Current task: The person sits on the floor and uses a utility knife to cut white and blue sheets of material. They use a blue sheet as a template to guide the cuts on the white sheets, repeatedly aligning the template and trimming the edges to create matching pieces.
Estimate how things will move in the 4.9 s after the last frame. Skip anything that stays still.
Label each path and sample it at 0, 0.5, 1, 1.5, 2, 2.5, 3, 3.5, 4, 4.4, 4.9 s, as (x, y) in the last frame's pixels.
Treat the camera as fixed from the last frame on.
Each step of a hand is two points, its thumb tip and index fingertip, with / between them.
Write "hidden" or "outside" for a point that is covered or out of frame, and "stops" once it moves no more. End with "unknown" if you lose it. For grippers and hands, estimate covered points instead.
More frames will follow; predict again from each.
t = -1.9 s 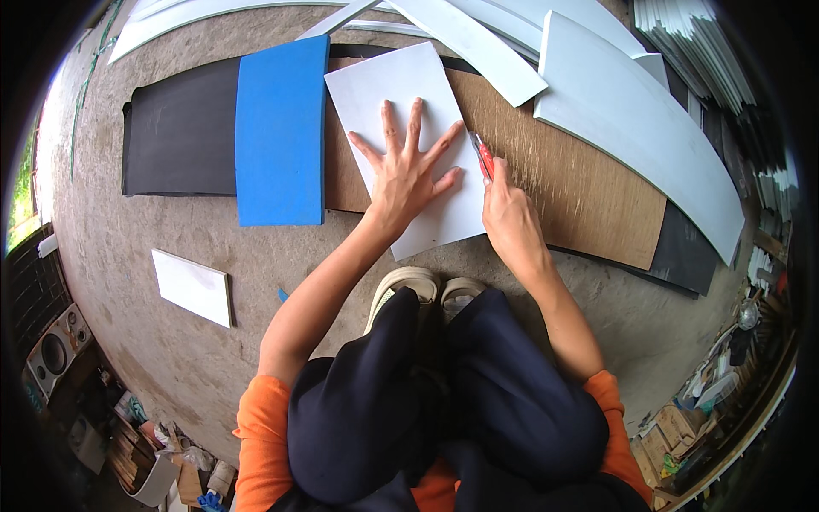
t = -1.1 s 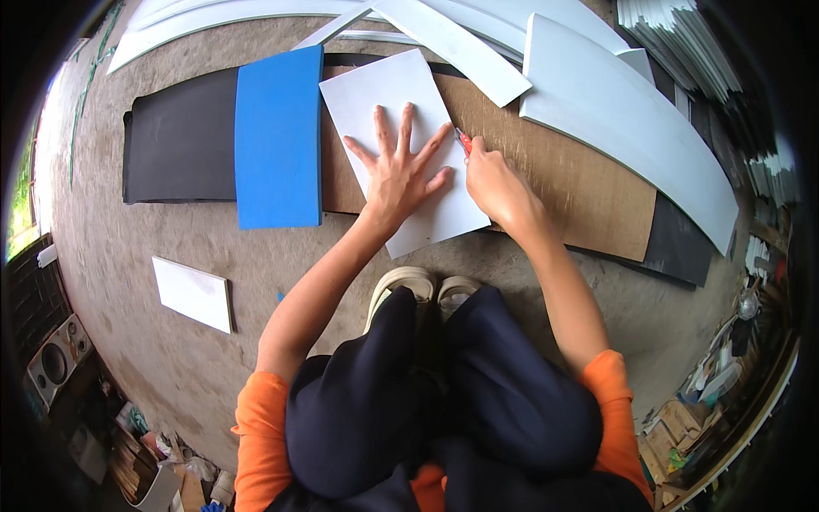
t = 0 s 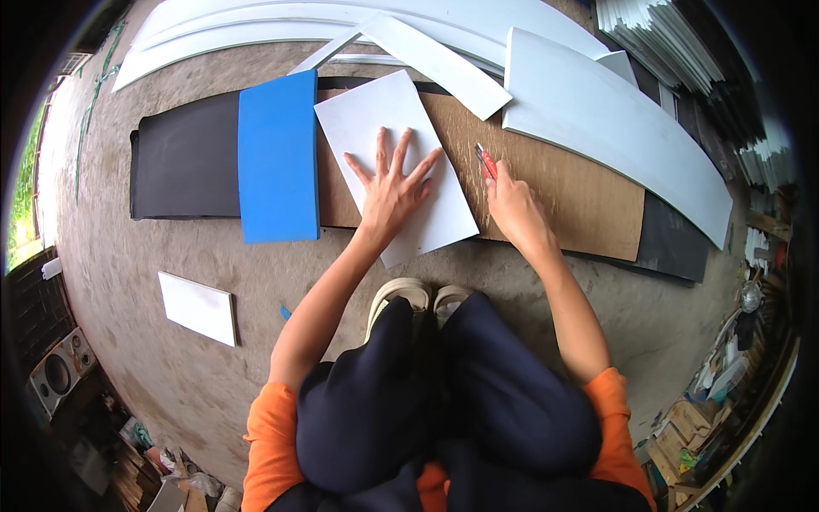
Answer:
red utility knife: (489, 165) (481, 154) (498, 163) (498, 163) (498, 163) (498, 163) (483, 155) (503, 180) (490, 178) (482, 194) (473, 192)
left hand: (423, 185)/(441, 152) (417, 185)/(424, 161) (410, 184)/(411, 154) (407, 183)/(406, 159) (413, 184)/(413, 158) (436, 200)/(452, 173) (441, 187)/(447, 166) (441, 187)/(448, 165) (437, 186)/(446, 167) (429, 180)/(436, 159) (429, 180)/(436, 155)
right hand: (489, 181)/(499, 180) (487, 162)/(501, 151) (447, 172)/(461, 159) (456, 171)/(471, 163) (456, 195)/(470, 176) (462, 174)/(473, 159) (486, 171)/(494, 152) (498, 183)/(491, 177) (497, 198)/(492, 177) (495, 217)/(497, 194) (485, 215)/(486, 192)

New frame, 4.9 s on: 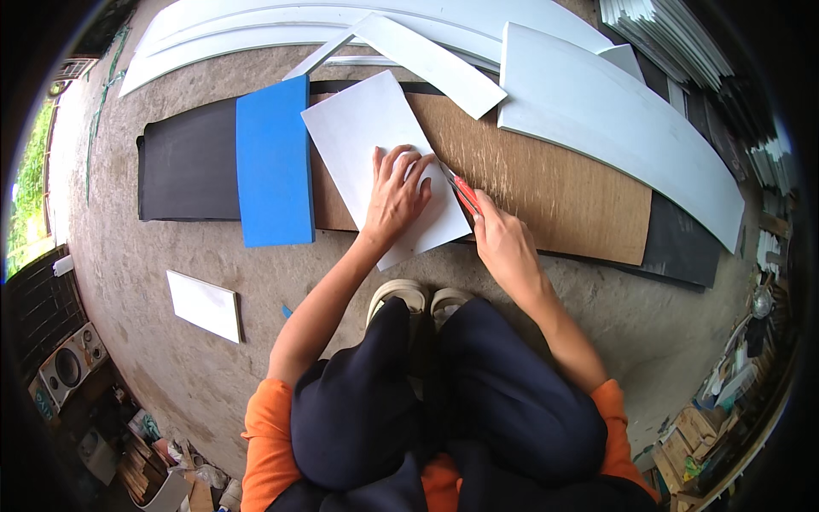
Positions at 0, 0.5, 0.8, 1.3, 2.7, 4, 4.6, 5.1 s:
red utility knife: (467, 195) (458, 188) (466, 200) (477, 224) (508, 198) stops
long thin white foam offcut: hidden hidden hidden hidden hidden (431, 154) (438, 142) (460, 127)
left hand: (425, 181)/(432, 156) (423, 181)/(433, 144) (424, 182)/(434, 143) (425, 183)/(433, 143) (427, 265)/(413, 200) (421, 264)/(419, 211) (398, 240)/(399, 204) (403, 244)/(408, 213)
right hand: (481, 218)/(483, 194) (469, 200)/(469, 182) (479, 214)/(478, 197) (487, 234)/(487, 219) (430, 185)/(423, 189) (437, 173)/(440, 167) (457, 141)/(454, 136) (475, 123)/(473, 117)

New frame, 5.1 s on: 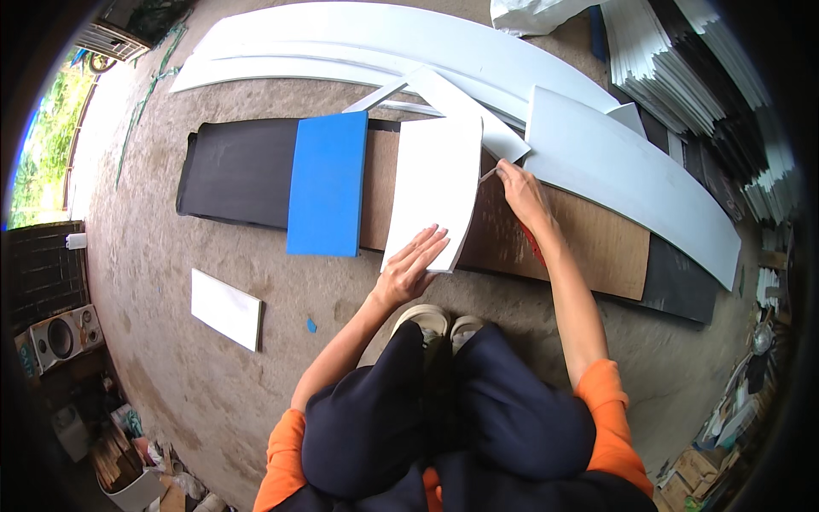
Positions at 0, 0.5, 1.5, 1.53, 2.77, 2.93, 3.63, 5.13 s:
white rectangular foam sheet: (434, 192) (435, 198) (438, 211) (438, 210) (448, 236) (454, 246) (424, 262) (451, 295)
red utility knife: (531, 239) (531, 239) (531, 239) (531, 239) (556, 234) (545, 256) (498, 305) (501, 298)
long thin white foam offcut: (489, 174) (485, 190) (528, 204) (527, 206) (533, 219) stops
left hand: (435, 268)/(445, 239) (465, 262)/(444, 200) (476, 229)/(457, 182) (475, 228)/(457, 182) (390, 107)/(376, 87) (376, 114)/(393, 101) (385, 128)/(414, 130) (377, 145)/(405, 177)
right hand: (501, 171)/(499, 166) (479, 190)/(483, 189) (525, 204)/(531, 191) (525, 210)/(532, 197) (566, 263)/(559, 257) (547, 285)/(547, 259) (489, 328)/(519, 295) (487, 322)/(523, 295)

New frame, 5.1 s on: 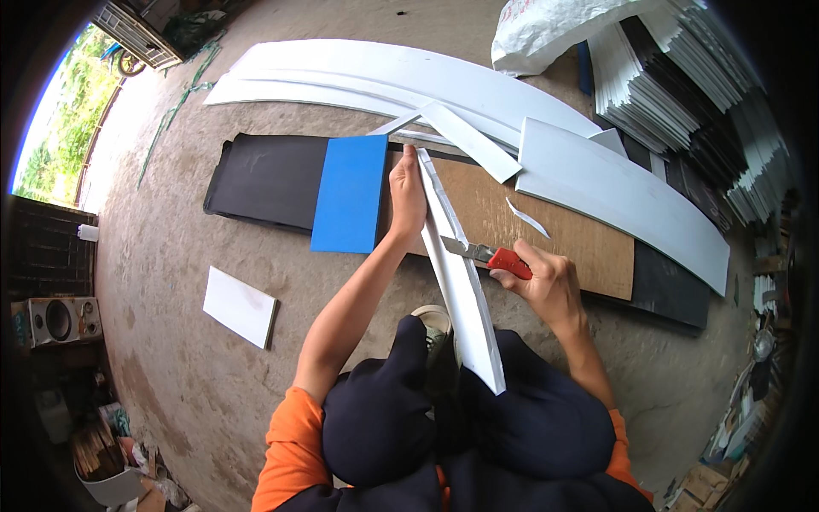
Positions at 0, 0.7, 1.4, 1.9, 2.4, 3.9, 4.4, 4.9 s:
white rectangular foam sheet: (458, 269) (448, 267) (459, 267) (444, 264) (458, 275) (434, 249) stops
red utility knife: (499, 259) (498, 260) (499, 248) (499, 251) (493, 241) (499, 222) (479, 213) (476, 211)
left hand: (405, 146)/(424, 174) (399, 144)/(419, 174) (403, 143)/(425, 170) (404, 137)/(418, 173) (419, 149)/(438, 178) (442, 176)/(434, 176) (442, 186)/(436, 178) (443, 185)/(437, 178)
right hand: (489, 279)/(517, 263) (489, 278)/(517, 264) (494, 264)/(521, 252) (490, 269)/(516, 253) (485, 259)/(511, 245) (503, 236)/(500, 235) (483, 226)/(488, 228) (476, 223)/(478, 224)

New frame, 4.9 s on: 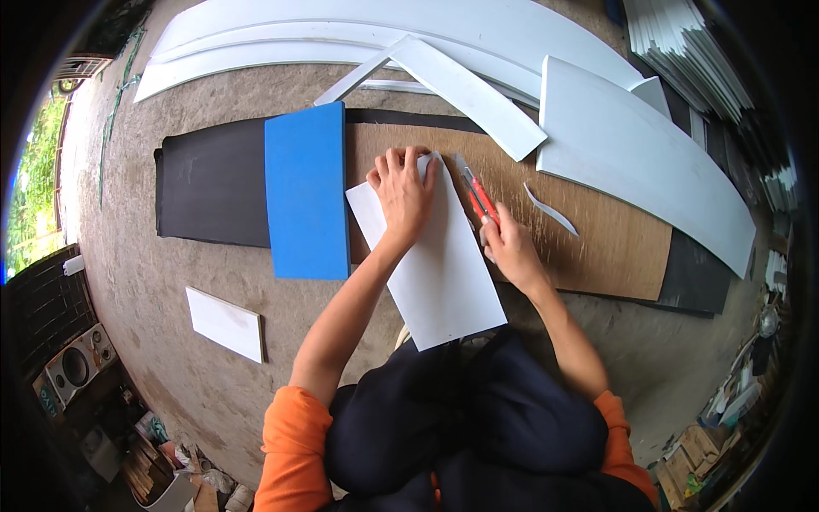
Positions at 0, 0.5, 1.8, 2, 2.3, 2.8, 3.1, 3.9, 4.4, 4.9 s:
red utility knife: (481, 200) (464, 180) (454, 173) (455, 171) (463, 191) (508, 204) (511, 210) (551, 191) stops
small white foam scrap: hidden hidden hidden hidden hidden hidden hidden hidden (463, 220) (464, 204)
left hand: (431, 163)/(423, 153) (434, 163)/(426, 155) (438, 161)/(429, 155) (436, 161)/(427, 154) (435, 160)/(426, 153) (440, 165)/(434, 155) (448, 193)/(446, 174) (465, 265)/(443, 214) (464, 269)/(444, 222) (470, 260)/(448, 213)
right hand: (482, 219)/(483, 214) (469, 203)/(475, 171) (464, 191)/(466, 172) (467, 190)/(469, 176) (474, 204)/(475, 190) (504, 215)/(505, 194) (508, 224)/(506, 200) (458, 235)/(468, 223) (466, 219)/(462, 210) (470, 198)/(469, 195)

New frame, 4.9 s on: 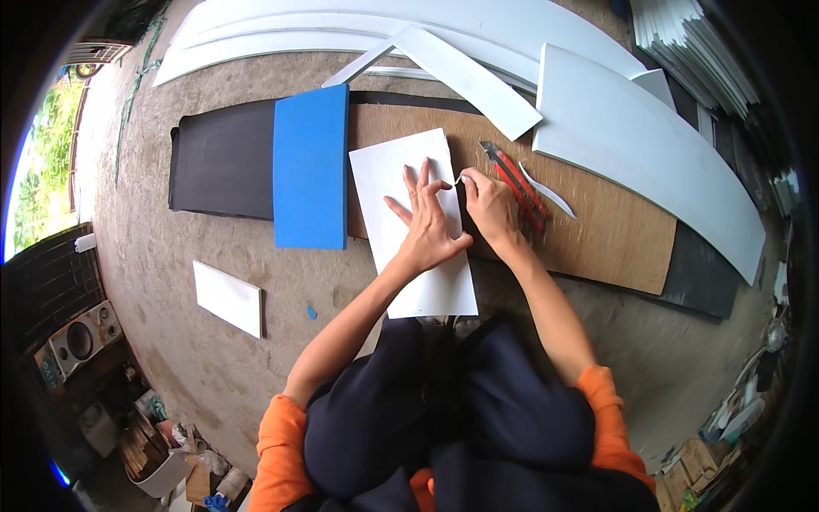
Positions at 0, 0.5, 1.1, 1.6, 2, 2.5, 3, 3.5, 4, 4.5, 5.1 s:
white rectangular foam sheet: (415, 224) (411, 229) (417, 224) (261, 177) (138, 287) (232, 288) (222, 302) stops
red utility knife: (516, 183) (516, 183) (516, 183) (516, 183) (516, 183) (516, 183) (516, 183) (516, 183) (516, 183) (537, 169) (617, 225)
small white foam scrap: (459, 179) (485, 168) (495, 176) stops
left hand: (465, 237)/(445, 189) (460, 226)/(439, 175) (396, 241)/(361, 210) (210, 230)/(197, 211) (178, 354)/(165, 330) (258, 322)/(248, 322) (261, 308)/(240, 306) (283, 265)/(284, 231) (429, 196)/(427, 177) (462, 151)/(461, 135) (540, 142)/(519, 133)
right hand: (467, 176)/(466, 174) (487, 170)/(489, 164) (463, 230)/(469, 200) (328, 213)/(324, 125) (166, 314)/(173, 279) (264, 282)/(262, 273) (271, 270)/(259, 258) (537, 219)/(516, 190) (544, 183)/(538, 153) (548, 187)/(547, 160) (607, 242)/(621, 226)

